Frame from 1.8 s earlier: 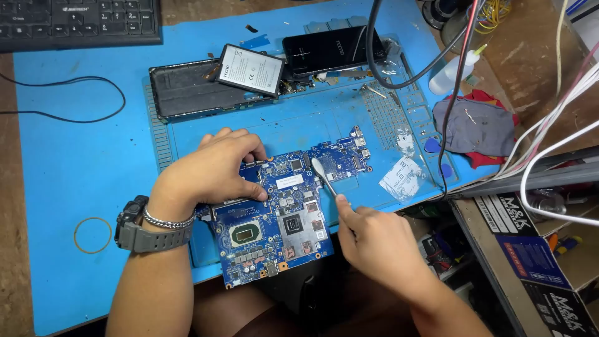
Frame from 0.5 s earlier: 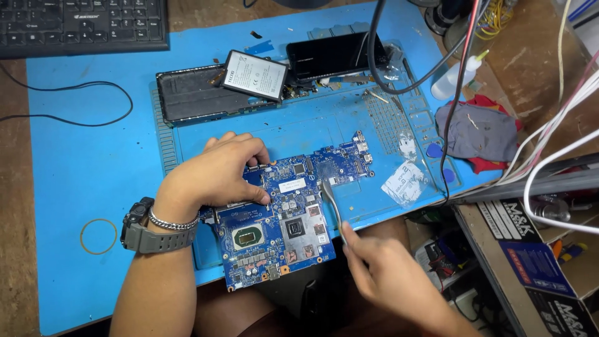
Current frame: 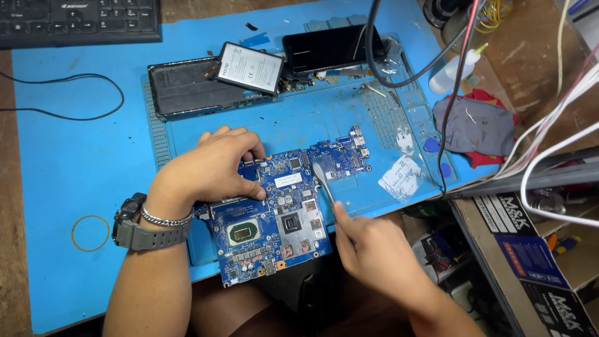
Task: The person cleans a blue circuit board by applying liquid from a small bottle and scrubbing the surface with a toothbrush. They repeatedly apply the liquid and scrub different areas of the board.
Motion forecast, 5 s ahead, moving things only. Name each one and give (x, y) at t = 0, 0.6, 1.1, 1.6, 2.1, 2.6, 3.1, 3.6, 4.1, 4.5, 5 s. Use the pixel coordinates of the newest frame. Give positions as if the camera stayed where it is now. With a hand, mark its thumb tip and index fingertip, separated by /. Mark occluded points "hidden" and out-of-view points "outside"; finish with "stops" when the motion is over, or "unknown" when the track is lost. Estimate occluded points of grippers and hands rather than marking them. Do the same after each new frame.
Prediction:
white toothbrush: (334, 201) (344, 204) (329, 188) (351, 198) (351, 191) (348, 198) (358, 182) (365, 185) (372, 174) (377, 174) (377, 180)
right hand: (341, 232)/(335, 201) (352, 236)/(346, 208) (337, 216)/(333, 191) (363, 230)/(354, 201) (360, 219)/(353, 191) (356, 226)/(349, 199) (365, 209)/(360, 184) (374, 212)/(366, 190) (381, 204)/(373, 187) (385, 202)/(379, 179) (384, 210)/(381, 185)

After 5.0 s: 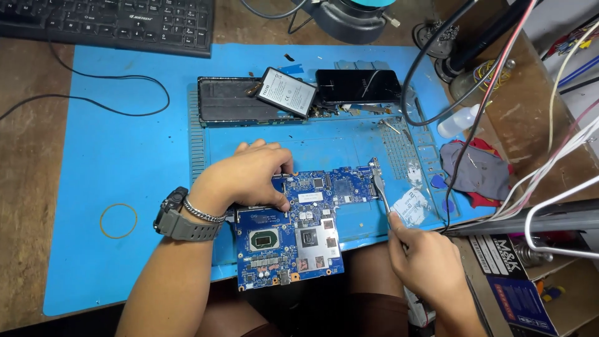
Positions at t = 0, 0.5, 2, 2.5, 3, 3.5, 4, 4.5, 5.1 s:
white toothbrush: (388, 209) (377, 196) (350, 222) (349, 215) (343, 210) (355, 221) (355, 225) (366, 222) (356, 238)
right hand: (394, 237)/(391, 214) (382, 220)/(378, 215) (358, 255)/(351, 242) (355, 246)/(348, 228) (348, 241)/(344, 212) (361, 253)/(358, 225) (361, 257)/(358, 228) (370, 250)/(367, 222) (366, 270)/(360, 239)

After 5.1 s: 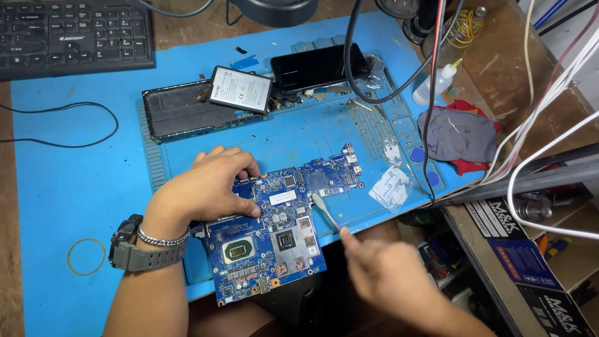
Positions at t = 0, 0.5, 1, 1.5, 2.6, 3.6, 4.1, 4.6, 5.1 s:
white toothbrush: (338, 227) (334, 222) (338, 226) (337, 217) (350, 212) (369, 204) (368, 209) (322, 236) (346, 180)
right hand: (352, 259)/(342, 228) (345, 253)/(335, 221) (345, 260)/(340, 227) (348, 250)/(342, 219) (357, 245)/(351, 215) (381, 230)/(370, 201) (378, 239)/(371, 208) (344, 264)/(336, 233) (366, 209)/(357, 192)

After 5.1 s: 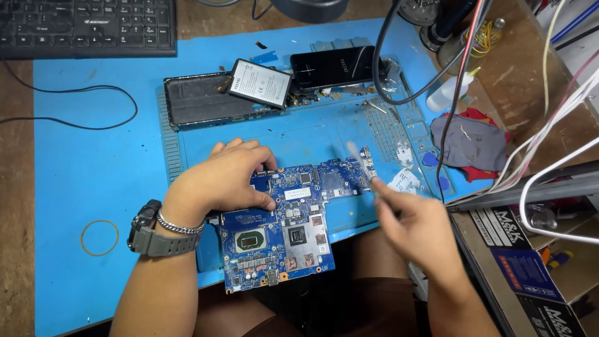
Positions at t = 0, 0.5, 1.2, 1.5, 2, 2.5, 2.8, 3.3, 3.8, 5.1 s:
white toothbrush: (371, 178) (384, 139) stops
small clear squeeze bottle with yellow nozzle: (449, 93) (449, 93) (431, 131) (379, 167) (377, 171) (375, 168) (376, 168) (369, 169) (363, 171) (332, 177)
blue circuit board: (282, 221) (284, 221) (299, 216) stops
left hand: (271, 210)/(269, 174) (271, 207)/(262, 173) (286, 202)/(279, 168) (276, 204)/(271, 170) stops
right hand: (380, 210)/(371, 193) (432, 119)/(485, 96) (411, 140)/(435, 117) (385, 176)/(384, 151) (393, 180)/(380, 153) (394, 176)/(380, 152) (397, 175)/(380, 151) (392, 176)/(375, 154) (385, 179)/(369, 155) (358, 181)/(342, 160)

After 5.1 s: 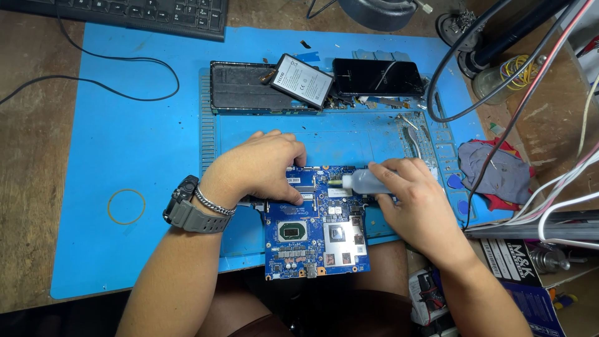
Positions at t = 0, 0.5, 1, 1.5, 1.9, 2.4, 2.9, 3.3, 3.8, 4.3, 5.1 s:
white toothbrush: (416, 150) (416, 150) (416, 150) (416, 150) (416, 150) (402, 198) (334, 209) (332, 210) (341, 220) (339, 217) (328, 200)
small clear squeeze bottle with yellow nozzle: (366, 182) (371, 178) (407, 182) (493, 124) (487, 121) stops
right hand: (382, 191)/(371, 167) (386, 189)/(375, 164) (402, 199)/(402, 168) (468, 131)/(494, 122) (456, 158)/(472, 146) (410, 221)/(410, 203) (342, 248)/(335, 216) (337, 252)/(335, 217) (349, 261)/(343, 229) (341, 258)/(339, 226) (334, 235)/(329, 207)

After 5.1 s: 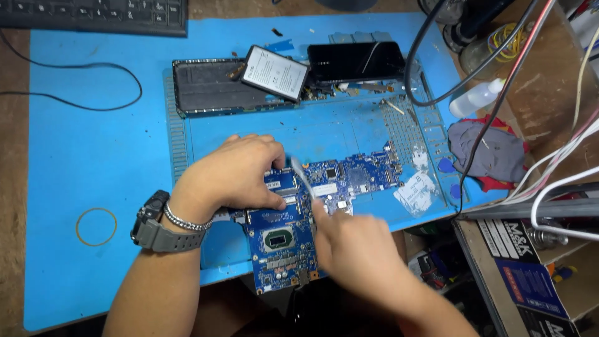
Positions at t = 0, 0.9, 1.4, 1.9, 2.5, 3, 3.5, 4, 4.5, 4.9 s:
white toothbrush: (313, 198) (329, 195) (343, 205) (342, 212) (356, 204) (368, 155) (365, 151) (368, 190) (350, 213) (351, 197)
right hand: (323, 231)/(317, 203) (341, 229)/(331, 201) (361, 234)/(345, 208) (365, 247)/(346, 216) (379, 232)/(367, 225) (400, 155)/(377, 153) (392, 147)/(370, 145) (393, 210)/(370, 194) (358, 249)/(347, 225) (363, 226)/(352, 202)

